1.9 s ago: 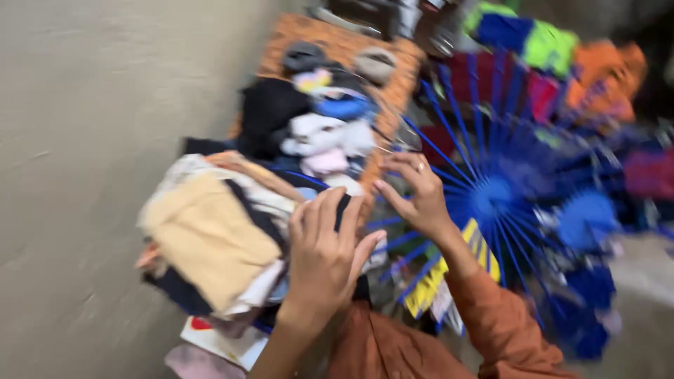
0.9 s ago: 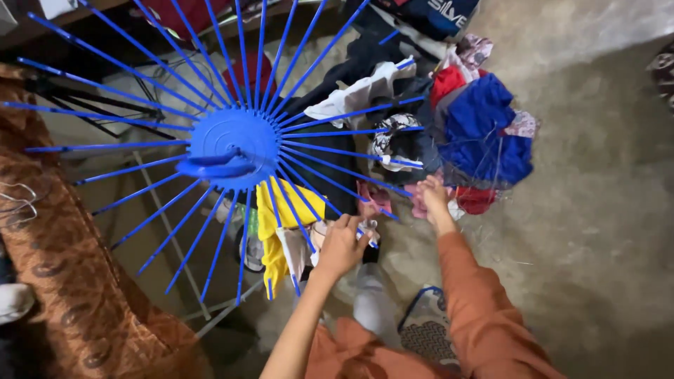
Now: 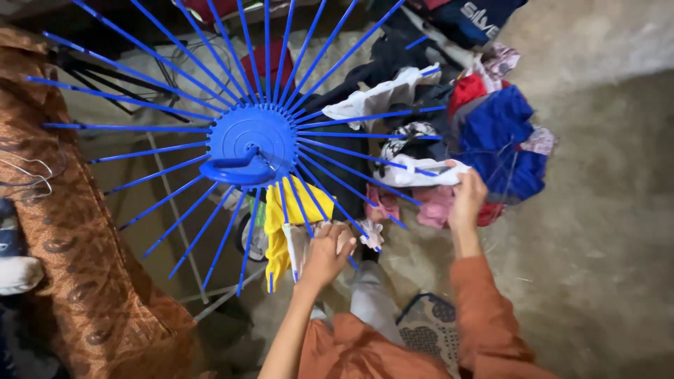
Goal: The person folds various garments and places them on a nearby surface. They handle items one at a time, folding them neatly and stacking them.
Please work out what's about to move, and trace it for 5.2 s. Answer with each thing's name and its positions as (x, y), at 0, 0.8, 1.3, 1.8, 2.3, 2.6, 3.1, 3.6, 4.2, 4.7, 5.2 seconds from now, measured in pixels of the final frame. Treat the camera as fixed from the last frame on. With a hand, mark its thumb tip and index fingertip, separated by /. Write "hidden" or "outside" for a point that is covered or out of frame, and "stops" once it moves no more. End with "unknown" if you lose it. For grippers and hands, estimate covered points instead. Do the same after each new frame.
white underwear: (421, 173) (422, 248) (447, 227) (475, 248) outside (487, 326) outside outside outside (554, 371) (532, 364)
left hand: (353, 240)/(346, 228) (368, 182)/(381, 182) (382, 175)/(382, 172) (424, 198)/(423, 190) (546, 338)/(575, 267) (459, 323)/(446, 304) outside/(358, 333) (361, 377)/(368, 357) outside (414, 294)/(407, 250) (436, 312)/(391, 260)
right hand: (463, 174)/(453, 169) (478, 287)/(469, 259) (489, 279)/(481, 264) (520, 303)/(519, 280) outside (506, 310)/(512, 286) outside/(487, 341) (564, 359)/(555, 344) (446, 284)/(433, 263) (514, 330)/(508, 324) outside

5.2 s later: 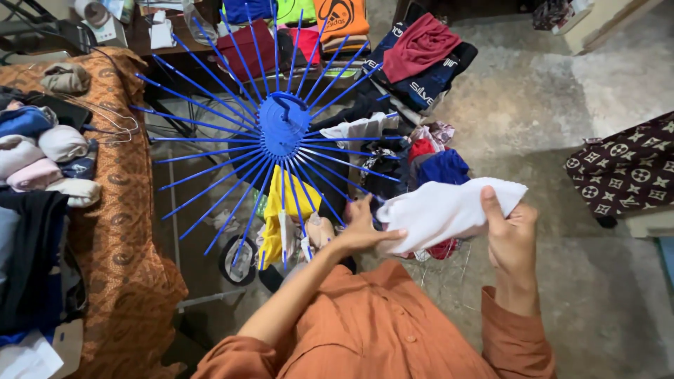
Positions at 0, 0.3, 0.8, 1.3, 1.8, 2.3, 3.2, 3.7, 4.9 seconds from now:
white underwear: (448, 213) (448, 207) (405, 188) (390, 193) (386, 191) (375, 226) (394, 205) (294, 234) (129, 284)
left hand: (397, 233)/(366, 196) (417, 235)/(419, 227) (355, 152)/(347, 134) (366, 182)/(383, 146) (347, 179)/(363, 155) (370, 204)/(396, 184) (378, 195)/(388, 191) (290, 246)/(284, 237) (54, 278)/(68, 281)
right hand: (486, 191)/(477, 189) (477, 188)/(470, 188) (486, 197)/(478, 192) (431, 220)/(434, 211) (437, 206)/(420, 193) (389, 270)/(387, 265) (394, 209)/(390, 188) (290, 227)/(274, 209) (151, 267)/(145, 257)

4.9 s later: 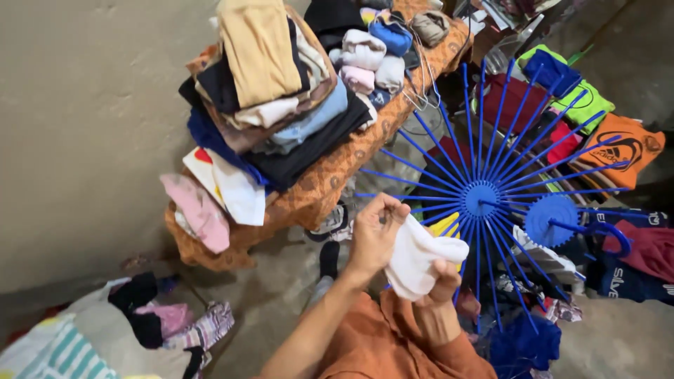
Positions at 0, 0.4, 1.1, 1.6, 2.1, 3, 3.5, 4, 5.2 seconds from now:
white underwear: (421, 256) (397, 171) (363, 46) (353, 59) stops
dark pink bra: hidden hidden hidden hidden (481, 287) (492, 300) outside (590, 371) (564, 345)
left hand: (409, 208)/(403, 213) (388, 127)/(381, 128) (368, 117)/(363, 106) (437, 220)/(439, 212) (452, 298)/(452, 290) (452, 295)/(453, 288) (549, 353)/(553, 358) (494, 306)/(502, 306) (544, 364)/(592, 329)
right hand: (432, 253)/(419, 230) (399, 153)/(394, 140) (365, 62)/(366, 37) (464, 248)/(465, 245) (442, 332)/(444, 324) (478, 312)/(475, 312) outside/(531, 378) outside (543, 347)/(555, 316)

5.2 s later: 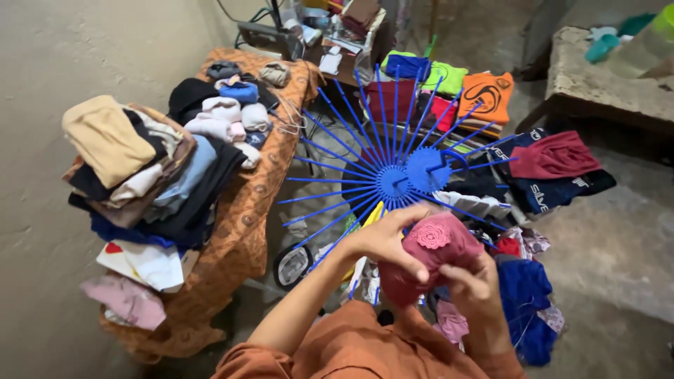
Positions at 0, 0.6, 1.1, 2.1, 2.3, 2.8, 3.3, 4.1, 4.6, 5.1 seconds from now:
dark pink bra: (430, 253) (359, 211) (266, 170) (153, 96) (173, 99) stops
pale pink underwear: (414, 297) (414, 297) (414, 297) (414, 297) (414, 297) (414, 297) (399, 293) (414, 272) (443, 334) (564, 340)
left hand: (424, 278)/(444, 226) (323, 167)/(358, 162) (249, 157)/(234, 140) (140, 96)/(116, 76) (208, 129)/(200, 116) (360, 259)/(357, 248) (386, 299)/(381, 287) (402, 288)/(398, 268) (418, 312)/(407, 313) (526, 301)/(551, 290)
right hand: (445, 268)/(441, 236) (389, 261)/(376, 238) (268, 159)/(265, 150) (157, 103)/(142, 76) (214, 111)/(212, 99) (422, 282)/(420, 281) (408, 297)/(406, 307) (418, 277)/(417, 279) (472, 359)/(469, 356) outside/(619, 367)

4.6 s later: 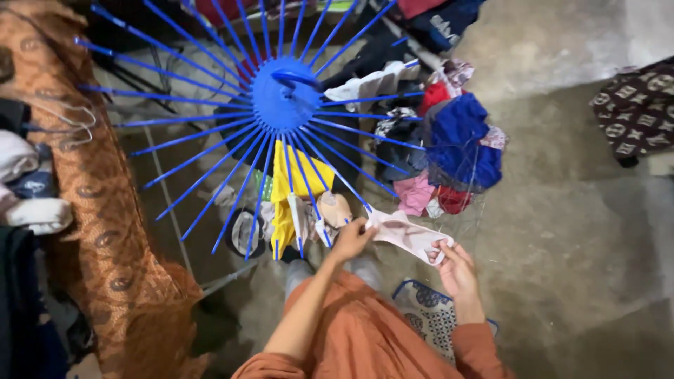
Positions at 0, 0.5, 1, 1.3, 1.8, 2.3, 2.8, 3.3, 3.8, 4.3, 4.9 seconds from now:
pale pink underwear: (409, 236) (535, 248) (444, 240) (459, 219) (481, 215) (478, 235) (434, 196) (428, 295) (384, 213) (281, 250) (126, 288)
left hand: (377, 227)/(367, 233) (480, 223)/(504, 187) (437, 202)/(412, 188) (376, 198)/(383, 172) (449, 194)/(435, 174) (526, 260)/(595, 260) (353, 207)/(386, 186) (446, 273)/(464, 230) (365, 232)/(380, 188) (248, 270)/(251, 248) (82, 333)/(64, 331)
right hand: (443, 242)/(440, 240) (639, 310)/(602, 242) (520, 215)/(499, 211) (528, 239)/(530, 223) (542, 229)/(541, 206) (444, 226)/(462, 207) (481, 212)/(455, 194) (445, 321)/(436, 313) (379, 249)/(458, 190) (302, 204)/(283, 200) (141, 251)/(135, 231)

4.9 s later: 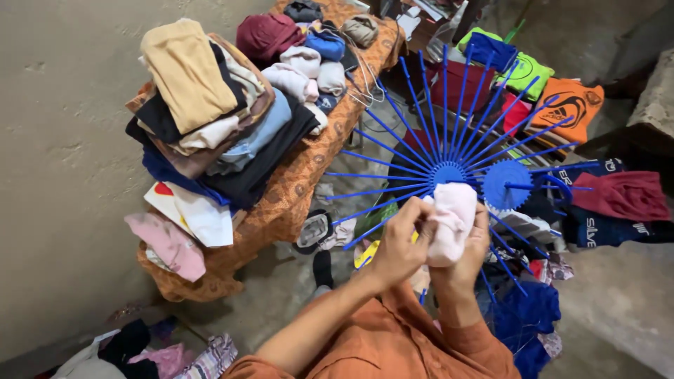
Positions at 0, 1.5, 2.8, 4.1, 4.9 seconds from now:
pale pink underwear: (451, 223) (299, 51) hidden (307, 44) (307, 44)
peach underwear: (419, 279) (419, 279) (428, 272) (471, 276) (392, 200)
left hand: (440, 225)/(433, 217) (300, 124)/(289, 112) (415, 295)/(415, 277) (492, 251)/(486, 249) (374, 219)/(389, 151)
right hand: (459, 212)/(463, 200) (286, 48)/(291, 27) (434, 287)/(434, 266) (524, 293)/(514, 287) (435, 235)/(411, 126)

